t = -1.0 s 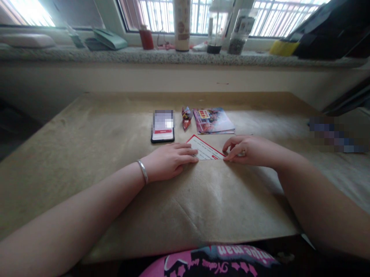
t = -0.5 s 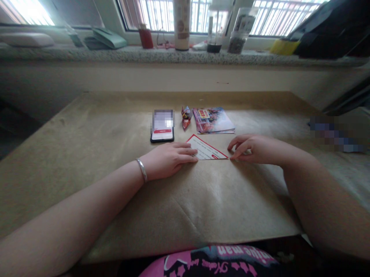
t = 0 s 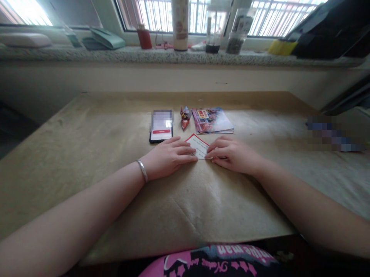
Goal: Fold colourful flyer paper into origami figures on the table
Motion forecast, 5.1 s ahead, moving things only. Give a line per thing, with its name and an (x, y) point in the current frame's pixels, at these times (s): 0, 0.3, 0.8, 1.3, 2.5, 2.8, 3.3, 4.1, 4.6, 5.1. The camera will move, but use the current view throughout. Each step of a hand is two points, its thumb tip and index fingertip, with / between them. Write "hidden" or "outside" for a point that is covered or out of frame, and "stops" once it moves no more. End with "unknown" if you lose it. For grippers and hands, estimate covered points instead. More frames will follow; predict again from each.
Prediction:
square sheet of colourful flyer paper: (200, 148) (198, 145) (197, 145) stops
left hand: (187, 161)/(198, 160) (189, 157)/(198, 157) (185, 159)/(195, 159) (179, 160)/(186, 162) (159, 159)/(162, 165) (158, 160)/(161, 166) (178, 157)/(180, 154) (190, 153)/(187, 153) (194, 153)/(189, 153) (190, 151)/(187, 152)
right hand: (214, 159)/(207, 160) (210, 155)/(201, 158) (211, 157)/(200, 158) (211, 157)/(200, 158) (213, 157)/(202, 158) (213, 157)/(202, 159) (206, 158)/(203, 155) (202, 153)/(202, 155) (202, 152)/(201, 156) (211, 149)/(211, 152)

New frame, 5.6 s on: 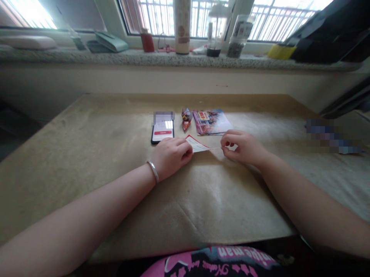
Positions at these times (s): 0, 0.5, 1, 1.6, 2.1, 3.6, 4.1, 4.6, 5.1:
square sheet of colourful flyer paper: (196, 145) (199, 146) (199, 146) (202, 146) (206, 146) (201, 156) (202, 160) (200, 159) (199, 155)
left hand: (190, 152)/(188, 154) (194, 152)/(191, 154) (196, 154)/(191, 156) (191, 152)/(186, 155) (184, 152)/(181, 154) (189, 162)/(192, 152) (190, 162)/(192, 153) (190, 169)/(194, 159) (193, 166)/(195, 158)
right hand: (226, 149)/(225, 151) (211, 155)/(212, 153) (206, 154)/(207, 156) (214, 153)/(214, 156) (220, 153)/(221, 155) (211, 153)/(211, 154) (208, 157)/(205, 148) (202, 168)/(206, 156) (202, 173)/(203, 160)

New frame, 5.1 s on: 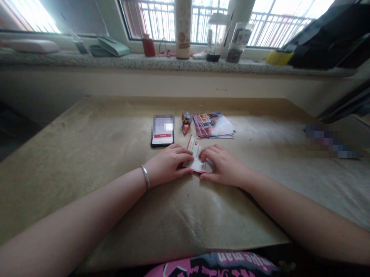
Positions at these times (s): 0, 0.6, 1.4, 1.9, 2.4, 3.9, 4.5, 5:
square sheet of colourful flyer paper: (198, 159) (200, 158) (207, 153) (205, 157) (205, 158) (202, 147) (203, 148) (198, 154)
left hand: (193, 171)/(194, 162) (192, 167)/(189, 166) (191, 168)/(193, 168) (184, 163)/(182, 164) (190, 166)/(194, 162) (183, 154)/(189, 153) (185, 155)/(190, 153) (188, 166)/(195, 162)
right hand: (201, 178)/(203, 165) (209, 162)/(212, 163) (214, 152)/(209, 151) (216, 158)/(205, 157) (220, 156)/(212, 156) (213, 151)/(213, 145) (221, 157)/(220, 159) (218, 163)/(213, 162)

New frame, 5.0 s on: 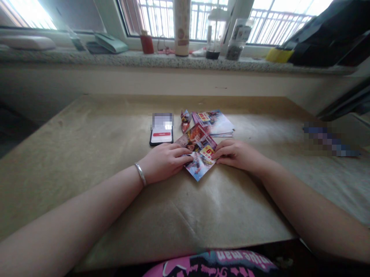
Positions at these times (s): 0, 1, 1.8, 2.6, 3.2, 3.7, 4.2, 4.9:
square sheet of colourful flyer paper: (197, 152) (194, 146) (194, 147) (193, 145) stops
left hand: (187, 164)/(194, 160) (192, 171)/(197, 165) (186, 158)/(182, 162) (182, 154)/(179, 157) (188, 163)/(187, 160) (188, 162)/(186, 159) (188, 162)/(191, 155) (190, 163)/(189, 158)
right hand: (217, 161)/(212, 160) (213, 164)/(205, 163) (211, 159)/(205, 156) (208, 158)/(200, 157) (207, 156)/(200, 155) (208, 156)/(201, 155) (209, 156)/(200, 155) (212, 155)/(208, 156)

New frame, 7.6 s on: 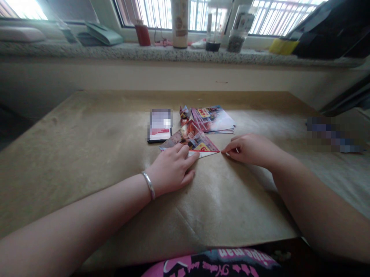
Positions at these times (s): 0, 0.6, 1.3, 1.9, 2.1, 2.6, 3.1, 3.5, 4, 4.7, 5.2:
left hand: (195, 171)/(198, 156) (195, 171)/(197, 156) (193, 173)/(198, 159) (179, 169)/(188, 167) (175, 169)/(186, 169) (167, 167)/(179, 174) (166, 167)/(179, 170) (178, 167)/(191, 163) (173, 167)/(183, 168) (169, 168)/(176, 174) (167, 169)/(173, 175)
right hand: (231, 152)/(224, 154) (213, 157)/(205, 159) (209, 159)/(203, 161) (210, 159)/(203, 160) (210, 159)/(203, 160) (210, 160)/(203, 161) (208, 162)/(198, 162) (205, 162)/(193, 162) (213, 157)/(200, 160) (226, 153)/(211, 157) (232, 150)/(220, 155)

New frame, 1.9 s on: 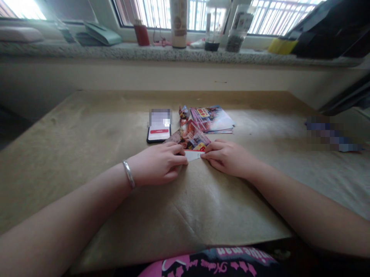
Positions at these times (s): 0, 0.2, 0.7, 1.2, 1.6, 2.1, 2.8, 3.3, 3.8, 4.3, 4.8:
left hand: (178, 169)/(187, 167) (174, 169)/(185, 169) (166, 168)/(178, 174) (165, 167)/(178, 170) (177, 167)/(191, 163) (172, 167)/(182, 168) (168, 168)/(176, 174) (166, 169)/(172, 175) (173, 164)/(176, 166) (184, 167)/(187, 164) (187, 167)/(192, 168)
right hand: (209, 159)/(202, 160) (209, 159)/(202, 160) (209, 160)/(202, 161) (207, 162)/(197, 162) (204, 162)/(192, 162) (212, 158)/(199, 160) (225, 153)/(210, 157) (231, 150)/(219, 155) (229, 145)/(221, 150) (214, 147)/(215, 139) (215, 139)/(210, 127)

